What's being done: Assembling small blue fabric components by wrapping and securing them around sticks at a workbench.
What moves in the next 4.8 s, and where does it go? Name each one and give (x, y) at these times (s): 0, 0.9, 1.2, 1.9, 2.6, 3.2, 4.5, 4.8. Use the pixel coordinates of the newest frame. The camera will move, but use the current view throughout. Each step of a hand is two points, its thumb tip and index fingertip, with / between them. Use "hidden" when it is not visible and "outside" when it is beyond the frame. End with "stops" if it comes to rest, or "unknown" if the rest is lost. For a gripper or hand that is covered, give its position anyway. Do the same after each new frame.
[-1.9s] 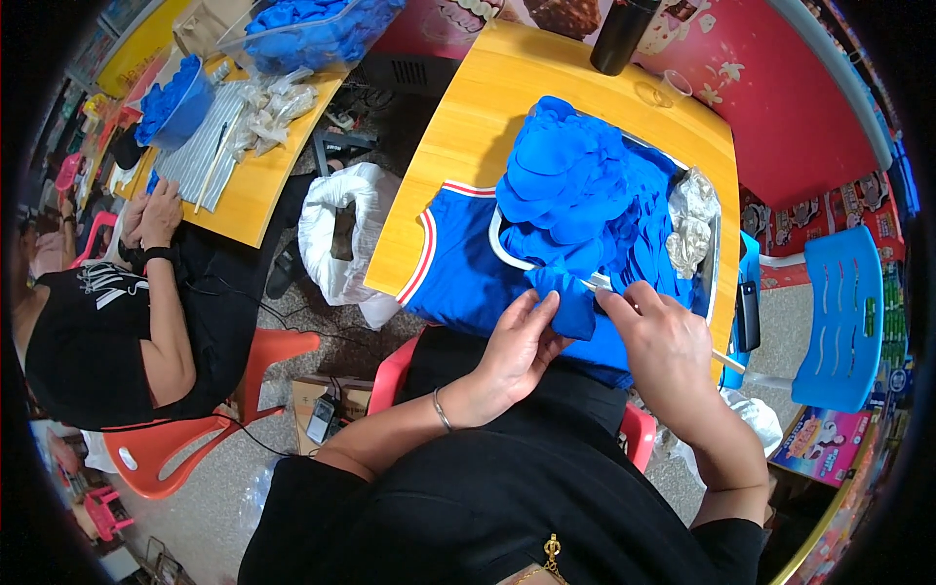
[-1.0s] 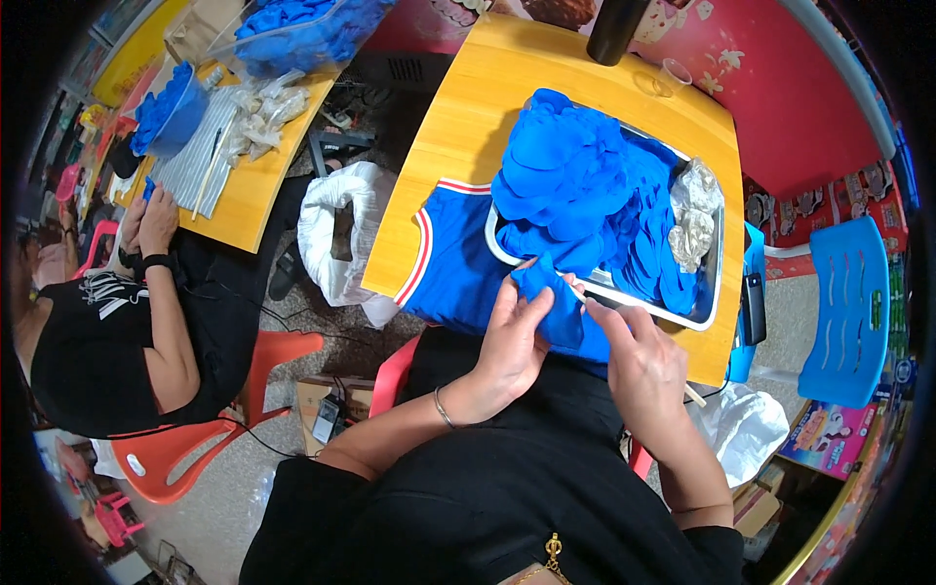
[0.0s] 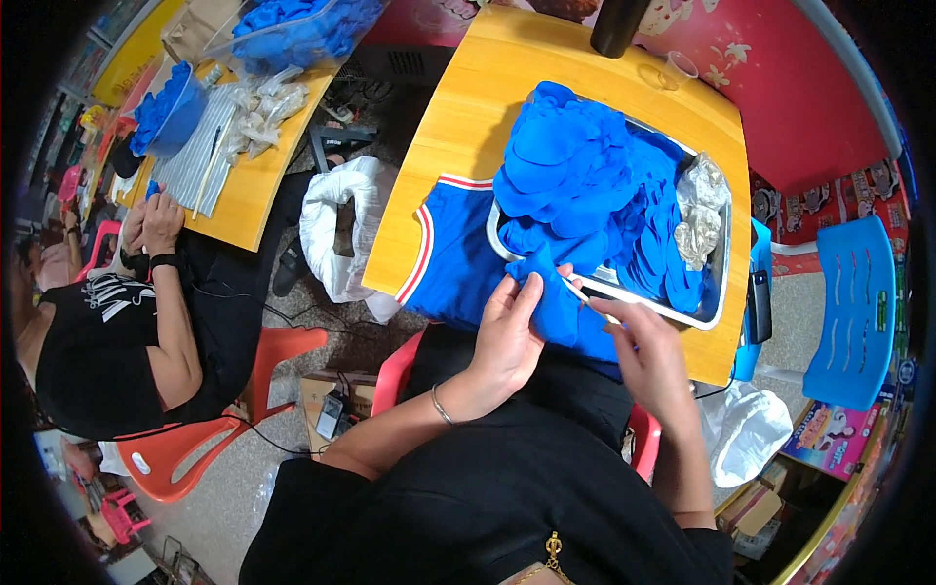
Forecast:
blue fish-shaped fabric piece: (550, 298) (544, 335) (553, 321) (551, 316) (526, 304) (533, 303) (580, 274) (587, 279)
thin wooden stick: (622, 333) (645, 337) (657, 340) (632, 350) (578, 349) (579, 325) (591, 298) (590, 306)
left hand: (535, 268)/(554, 256) (531, 285)/(566, 287) (542, 291)/(565, 280) (548, 295)/(562, 275) (530, 303)/(505, 293) (557, 303)/(528, 274) (584, 279)/(583, 276) (590, 284)/(587, 280)
right hand: (619, 326)/(605, 301) (628, 346)/(606, 332) (644, 341)/(624, 323) (630, 343)/(610, 320) (575, 344)/(563, 320) (582, 332)/(575, 308) (599, 309)/(596, 282) (594, 313)/(586, 286)

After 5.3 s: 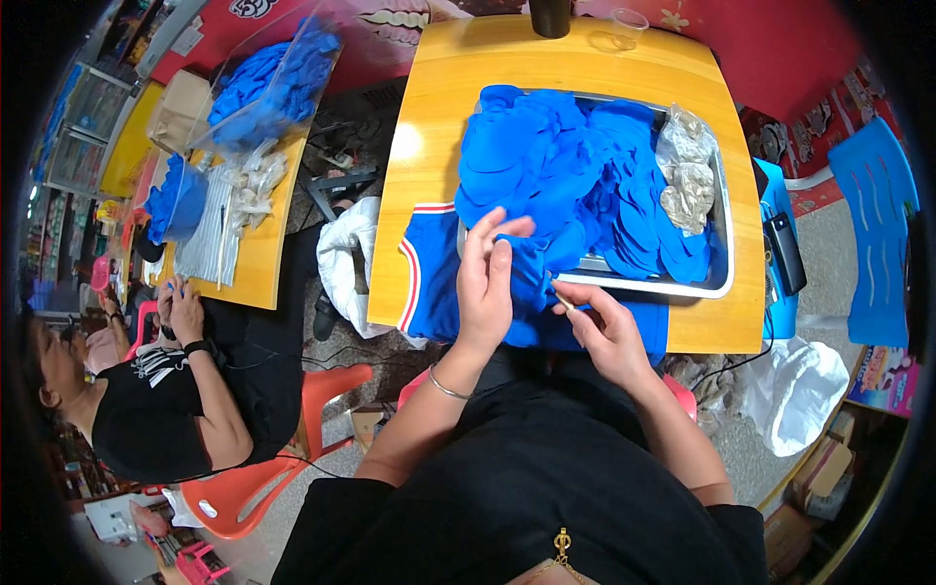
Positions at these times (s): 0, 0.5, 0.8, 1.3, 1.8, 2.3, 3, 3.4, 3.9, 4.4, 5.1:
blue fish-shaped fabric piece: (529, 278) (528, 284) (526, 294) (517, 296) (516, 290) (500, 282) (554, 260) (577, 261) (725, 410) (607, 250) (698, 356)
thin wooden stick: (567, 306) (576, 306) (564, 323) (566, 330) (558, 339) (598, 286) (633, 228) stops
left hand: (508, 239)/(506, 213) (507, 236)/(536, 227) (521, 253)/(546, 239) (491, 252)/(514, 231) (485, 250)/(509, 229) (470, 247)/(497, 228) (509, 243)/(535, 214) (532, 250)/(558, 222) (498, 243)/(576, 213) (570, 267)/(579, 246) (517, 234)/(590, 218)
right hand: (573, 307)/(562, 278) (574, 310)/(559, 281) (573, 322)/(554, 297) (579, 332)/(565, 306) (568, 337)/(556, 308) (640, 291)/(621, 270) (546, 261)/(559, 244) (570, 255)/(581, 242) (622, 339)/(627, 300) (611, 248)/(622, 226) (614, 275)/(631, 269)

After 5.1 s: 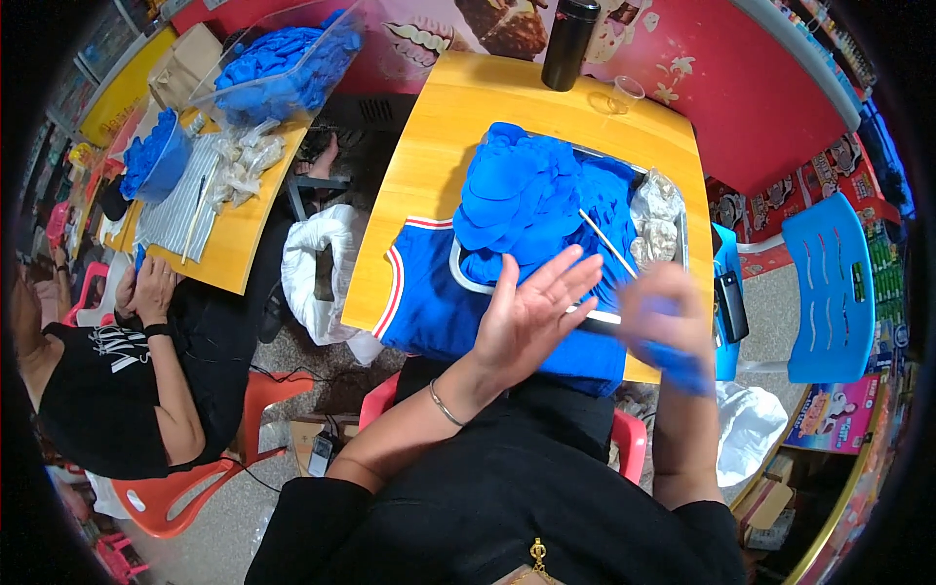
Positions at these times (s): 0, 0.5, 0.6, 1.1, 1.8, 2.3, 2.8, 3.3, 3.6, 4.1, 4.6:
blue fish-shaped fabric piece: (674, 357) (590, 280) (588, 280) (579, 288) (585, 281) (586, 282) (566, 297) (564, 291) (562, 305) (555, 327) (556, 333)
left hand: (518, 254)/(581, 250) (542, 266)/(572, 271) (555, 276)/(567, 275) (562, 303)/(568, 275) (569, 304)/(571, 265) (558, 285)/(576, 261) (508, 242)/(575, 239) (554, 293)/(553, 277) (554, 311)/(555, 290) (550, 333)/(555, 309) (544, 342)/(552, 323)
right hand: (610, 291)/(623, 288) (589, 263)/(601, 248) (586, 263)/(600, 248) (580, 266)/(589, 255) (587, 256)/(599, 245) (592, 262)/(602, 249) (604, 283)/(608, 268) (586, 290)/(588, 269) (585, 316)/(596, 292) (584, 337)/(597, 318) (577, 348)/(590, 328)

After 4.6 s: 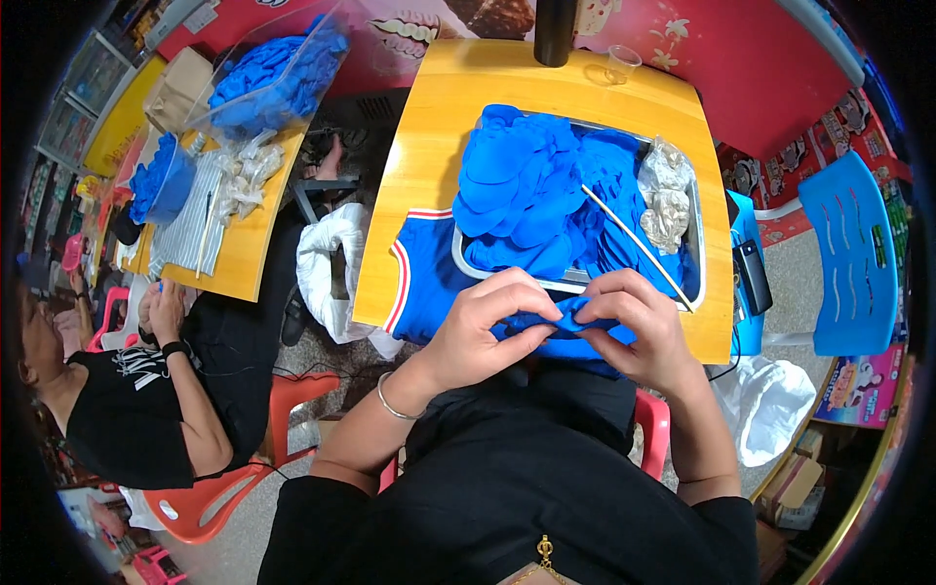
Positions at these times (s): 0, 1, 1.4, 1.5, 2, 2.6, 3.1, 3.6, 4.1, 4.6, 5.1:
blue fish-shaped fabric piece: (562, 317) (557, 369) (559, 364) (556, 360) (554, 352) (615, 315) (605, 302) (717, 347) (725, 377) (720, 381) (727, 385)
left hand: (550, 327)/(556, 307) (550, 376)/(545, 359) (550, 370)/(543, 357) (548, 365)/(541, 353) (552, 342)/(546, 330) (487, 251)/(576, 250) (619, 315)/(620, 285) (724, 362)/(725, 341) (741, 349)/(735, 358) (734, 351)/(727, 359) (737, 349)/(730, 365)
right hand: (586, 332)/(596, 311) (575, 377)/(593, 361) (580, 365)/(586, 345) (580, 363)/(580, 340) (563, 352)/(583, 338) (623, 314)/(628, 318) (622, 292)/(635, 301) (730, 345)/(713, 349) (737, 370)/(721, 365) (732, 373)/(716, 371) (737, 378)/(719, 379)

